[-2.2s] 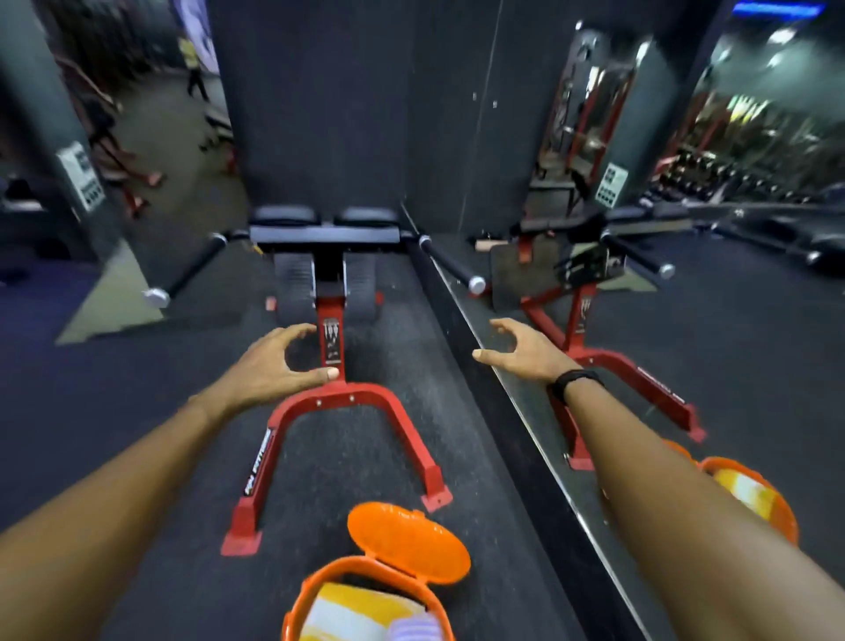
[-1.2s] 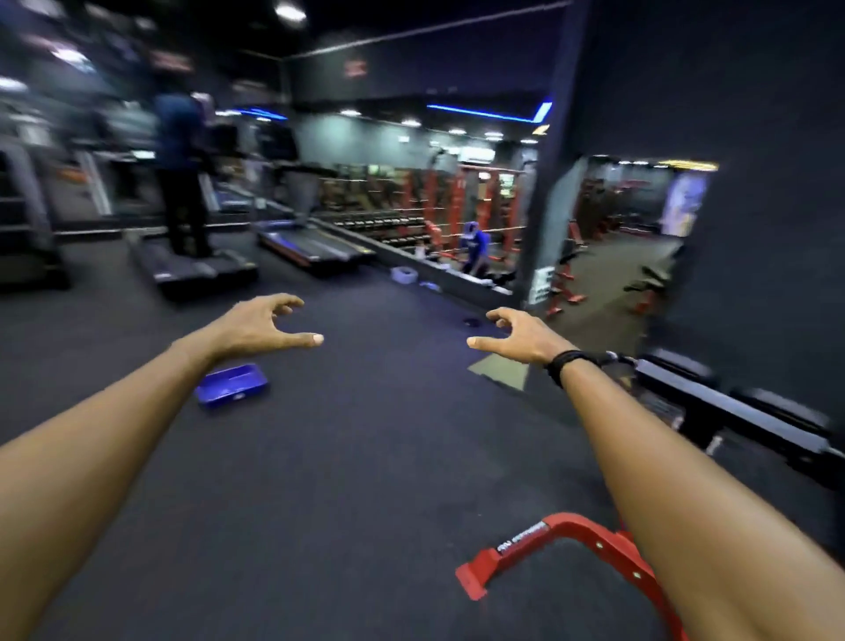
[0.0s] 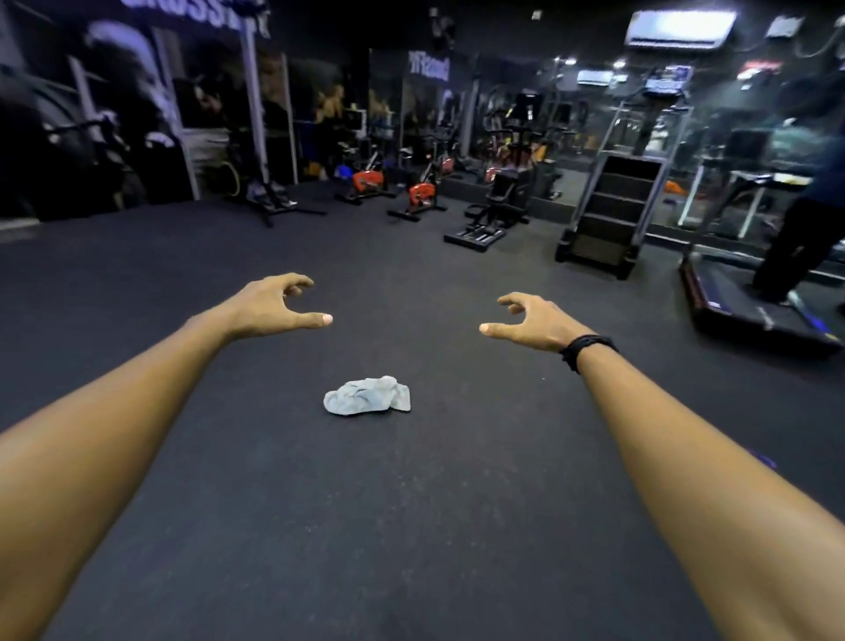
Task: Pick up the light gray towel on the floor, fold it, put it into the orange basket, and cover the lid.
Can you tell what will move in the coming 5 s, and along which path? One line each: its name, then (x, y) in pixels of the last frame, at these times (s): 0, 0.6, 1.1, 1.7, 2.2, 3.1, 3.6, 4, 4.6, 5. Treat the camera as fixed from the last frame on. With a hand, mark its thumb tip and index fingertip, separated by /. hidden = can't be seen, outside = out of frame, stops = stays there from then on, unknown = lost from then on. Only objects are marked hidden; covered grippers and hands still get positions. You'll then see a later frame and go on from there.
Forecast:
light gray towel with black trim: (367, 395) (367, 395) (367, 395) (367, 395) (367, 395) (367, 395) (371, 362) (384, 285) (405, 211) (427, 176)
left hand: (334, 317)/(315, 283) (330, 266)/(307, 251) (349, 241)/(332, 231) (363, 230)/(354, 226) (371, 276)/(363, 275) (373, 374)/(370, 373) (377, 342)/(373, 341) (377, 269)/(372, 266) (393, 183)/(387, 176) (429, 156)/(430, 147)
right hand: (481, 326)/(498, 302) (414, 261)/(421, 250) (412, 238)/(417, 232) (410, 234)/(418, 233) (410, 287)/(416, 289) (400, 401)/(412, 402) (400, 353)/(401, 354) (392, 265)/(394, 269) (421, 172)/(424, 174) (465, 142)/(466, 142)

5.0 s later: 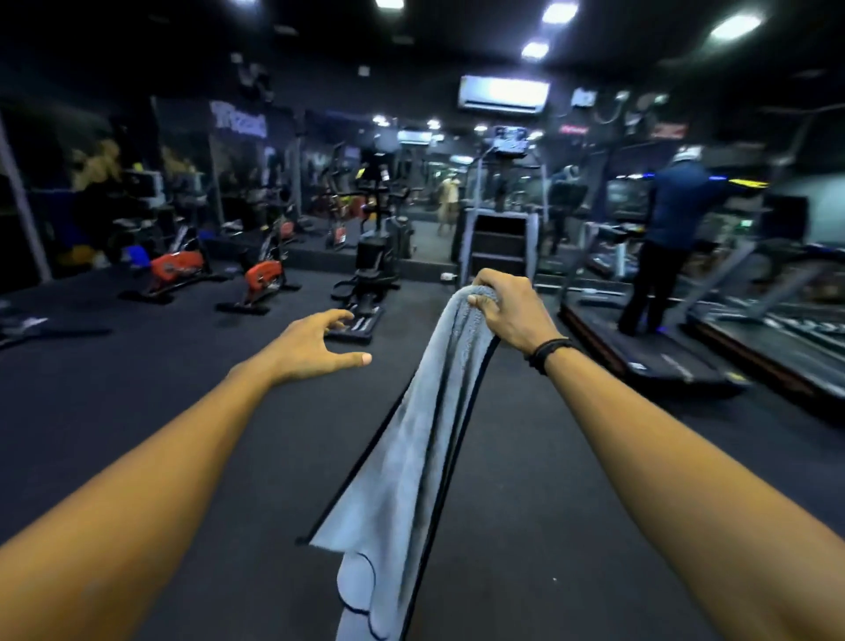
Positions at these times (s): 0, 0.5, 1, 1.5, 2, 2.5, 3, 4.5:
light gray towel with black trim: (409, 469) outside hidden hidden hidden hidden hidden hidden
left hand: (372, 357)/(355, 313) (654, 450)/(639, 370) unknown
right hand: (472, 297)/(479, 300) outside unknown

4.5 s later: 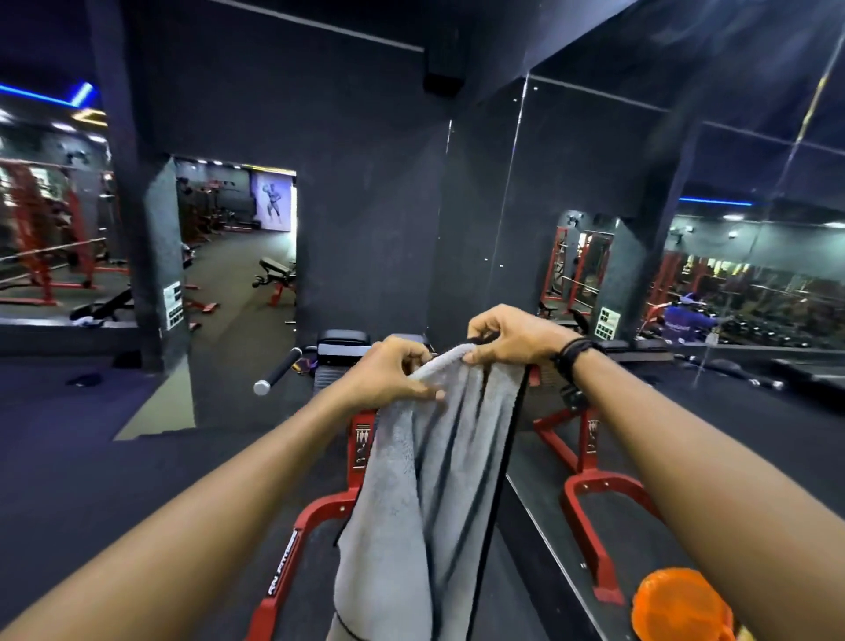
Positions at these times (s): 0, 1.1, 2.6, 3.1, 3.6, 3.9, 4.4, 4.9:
light gray towel with black trim: (425, 496) (455, 433) (440, 442) (426, 438) (400, 426) (408, 444) (418, 452) (447, 466)
left hand: (438, 405)/(417, 394) (399, 367)/(387, 380) (420, 306)/(440, 293) (414, 297)/(433, 286) (362, 293)/(376, 282) (326, 309)/(335, 301) (327, 308)/(340, 304) (365, 338)/(372, 344)
right hand: (466, 361)/(481, 355) (501, 324)/(505, 325) (472, 453)/(495, 450) (429, 341)/(438, 334) (485, 415)/(484, 404) (503, 373)/(513, 367) (519, 355)/(538, 359) (534, 365)/(532, 346)

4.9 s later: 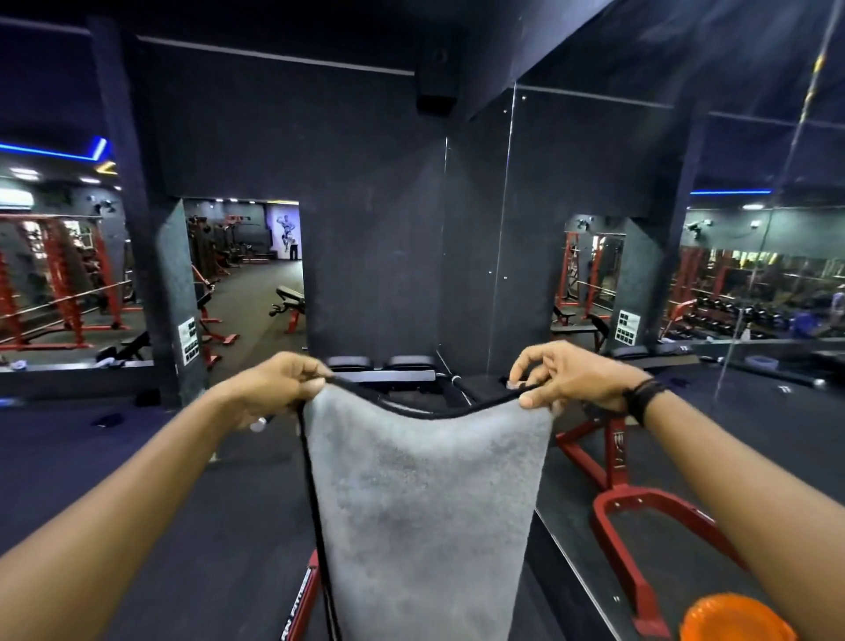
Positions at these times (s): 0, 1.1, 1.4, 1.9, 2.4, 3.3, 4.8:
light gray towel with black trim: (422, 515) (447, 516) (442, 462) (436, 483) (440, 494) (436, 498) (427, 503)
left hand: (329, 374)/(337, 380) (365, 430)/(353, 431) (386, 431)/(376, 417) (377, 401)/(366, 395) (373, 370)/(363, 374) (342, 355)/(347, 348) (354, 385)/(361, 393)
right hand: (515, 393)/(513, 371) (519, 415)/(514, 418) (519, 419)/(508, 408) (522, 393)/(513, 393) (534, 359)/(516, 361) (528, 356)/(524, 359) (531, 375)/(518, 385)

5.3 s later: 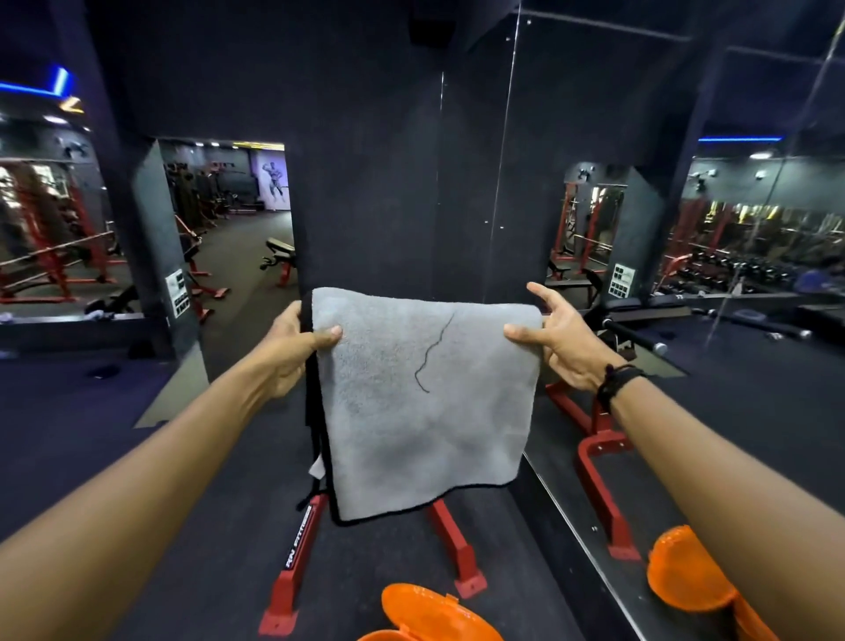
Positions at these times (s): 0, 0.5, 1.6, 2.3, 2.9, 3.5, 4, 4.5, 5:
light gray towel with black trim: (422, 399) (423, 417) (416, 400) (427, 380) (505, 517) (474, 608) outside outside outside
left hand: (343, 333)/(328, 308) (350, 350)/(339, 322) (344, 396)/(330, 318) (353, 385)/(341, 358) (355, 517)/(349, 507) (346, 560)/(343, 555) outside outside outside
right hand: (506, 340)/(522, 290) (508, 349)/(517, 323) (496, 397)/(491, 333) (513, 363)/(510, 339) (505, 476)/(516, 461) (468, 573)/(487, 562) outside outside outside

